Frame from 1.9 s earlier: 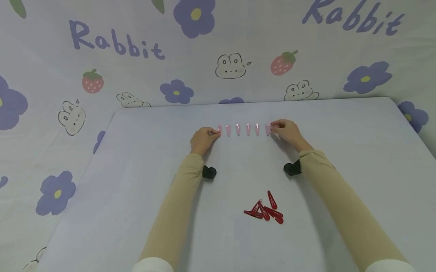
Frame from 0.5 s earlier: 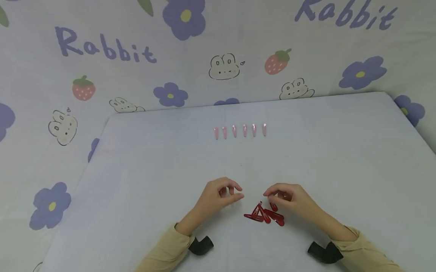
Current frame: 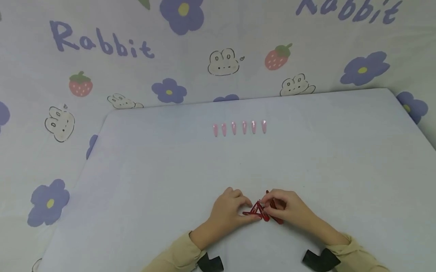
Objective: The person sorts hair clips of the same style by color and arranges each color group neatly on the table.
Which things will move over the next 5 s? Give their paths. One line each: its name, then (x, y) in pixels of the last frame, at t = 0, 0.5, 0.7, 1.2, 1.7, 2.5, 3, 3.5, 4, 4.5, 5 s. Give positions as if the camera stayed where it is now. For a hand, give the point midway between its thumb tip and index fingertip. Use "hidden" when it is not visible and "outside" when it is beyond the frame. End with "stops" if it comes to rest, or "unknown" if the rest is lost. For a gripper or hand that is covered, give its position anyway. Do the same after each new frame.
red snap hair clip: (255, 208) (249, 207) (248, 206) (247, 204) (239, 196) (215, 155) (216, 150) stops
red snap hair clip: (264, 212) (262, 210) (261, 209) (259, 210) (258, 209) (258, 209) (257, 210) (257, 210) (262, 207) (261, 198) (259, 184)
red snap hair clip: (251, 214) (244, 210) stops
left hand: (255, 205) (253, 202) (251, 200) (245, 195) (237, 187) (220, 147) (220, 142) (221, 149) stops
right hand: (263, 201) (263, 205) (262, 204) (262, 204) (261, 205) (262, 205) (263, 205) (262, 203) (262, 201) (263, 193) (257, 178)

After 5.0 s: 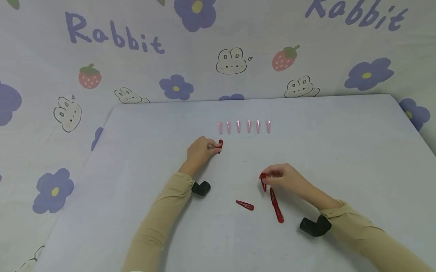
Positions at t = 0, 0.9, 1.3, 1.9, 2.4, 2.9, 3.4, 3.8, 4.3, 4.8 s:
red snap hair clip: (263, 182) (236, 149) (231, 145) stops
right hand: (262, 176) (240, 146) (235, 141) (236, 142) (236, 142) (236, 144) (237, 151) (242, 160) (247, 193) (249, 201)

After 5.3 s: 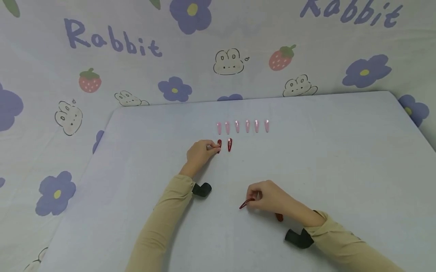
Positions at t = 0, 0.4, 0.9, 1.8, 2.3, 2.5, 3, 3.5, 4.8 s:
red snap hair clip: (246, 202) (253, 194) (248, 173) (240, 145) stops
right hand: (250, 197) (255, 189) (251, 170) (244, 144) (244, 143) (244, 142) (245, 142) (248, 147) (276, 207)

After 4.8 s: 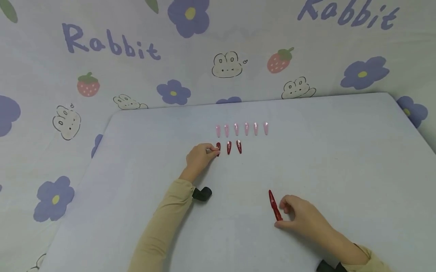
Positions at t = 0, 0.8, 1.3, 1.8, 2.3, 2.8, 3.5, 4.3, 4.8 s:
red snap hair clip: (277, 214) (279, 214) (280, 190) (267, 166) (252, 150) (248, 145) stops
right hand: (276, 210) (280, 205) (277, 183) (265, 160) (254, 146) (250, 143) (250, 142) (269, 178) (276, 211)

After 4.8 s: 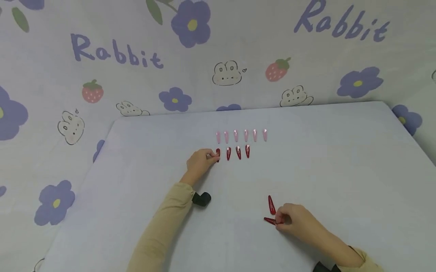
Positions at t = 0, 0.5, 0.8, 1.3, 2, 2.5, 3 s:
red snap hair clip: (272, 221) (277, 220) (279, 203) (267, 167) (258, 152) stops
right hand: (275, 215) (277, 211) (277, 196) (268, 164) (260, 151) (259, 167) (264, 192)

